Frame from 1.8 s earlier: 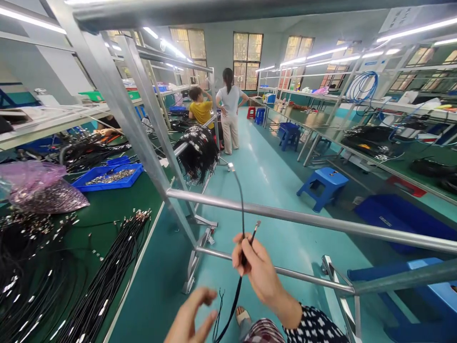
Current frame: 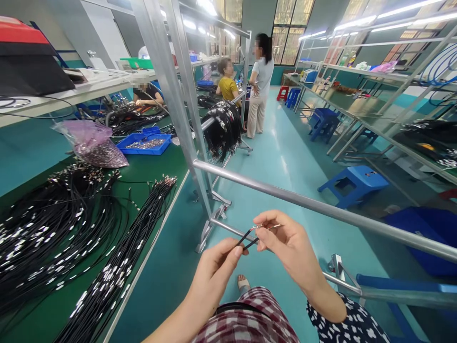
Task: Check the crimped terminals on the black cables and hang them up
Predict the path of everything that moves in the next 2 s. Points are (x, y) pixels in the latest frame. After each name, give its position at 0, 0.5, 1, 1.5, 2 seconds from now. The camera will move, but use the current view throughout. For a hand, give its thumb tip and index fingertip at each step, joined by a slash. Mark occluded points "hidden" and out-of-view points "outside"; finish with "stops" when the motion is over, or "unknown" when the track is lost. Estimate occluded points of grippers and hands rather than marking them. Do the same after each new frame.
single black cable with crimped terminals: (241, 244) (244, 244) (244, 246) (241, 254) (230, 252)
left hand: (242, 247)/(247, 261) (238, 251)/(246, 242) (240, 252)/(245, 258) (233, 253)/(238, 274) (219, 259)/(224, 257)
right hand: (258, 229)/(256, 226) (266, 227)/(260, 239) (263, 230)/(257, 239) (271, 221)/(273, 237) (263, 233)/(261, 247)

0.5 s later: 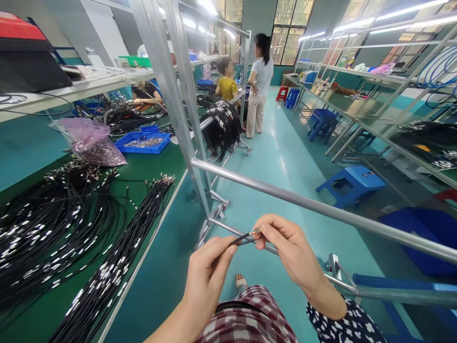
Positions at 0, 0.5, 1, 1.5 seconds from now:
single black cable with crimped terminals: (240, 241) (241, 243) (237, 251) (226, 249)
left hand: (234, 248)/(242, 240) (236, 250)/(241, 256) (229, 250)/(234, 271) (216, 256)/(220, 255)
right hand: (262, 224)/(255, 236) (259, 228)/(253, 236) (267, 218)/(268, 235) (259, 231)/(257, 245)

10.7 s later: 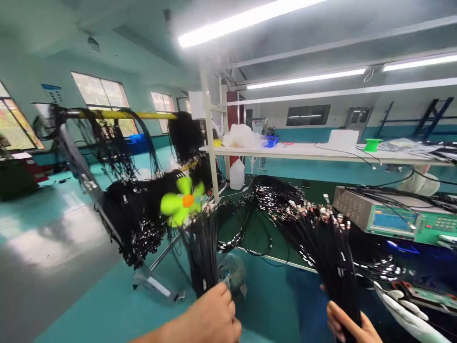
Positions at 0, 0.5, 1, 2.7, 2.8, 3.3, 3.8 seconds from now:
thick bundle of black cables with metal connectors: (336, 281) (237, 255) (234, 241) (228, 230) (228, 231) (228, 234) (228, 236)
left hand: (228, 332)/(225, 333) (224, 219)/(221, 218) (222, 217)/(222, 216) (221, 228)/(223, 230) (219, 237)/(225, 238) (222, 235)/(225, 239) (227, 257)/(232, 242)

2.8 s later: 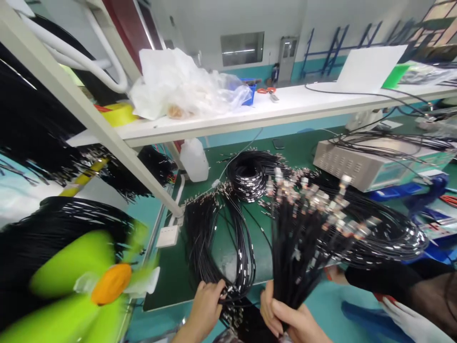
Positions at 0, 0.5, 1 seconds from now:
thick bundle of black cables with metal connectors: (239, 316) (229, 288) (226, 281)
left hand: (216, 303)/(226, 293) (220, 299)/(227, 298) (243, 329)/(237, 288)
right hand: (273, 306)/(275, 324) (235, 226)/(236, 224) (275, 250)/(274, 250)

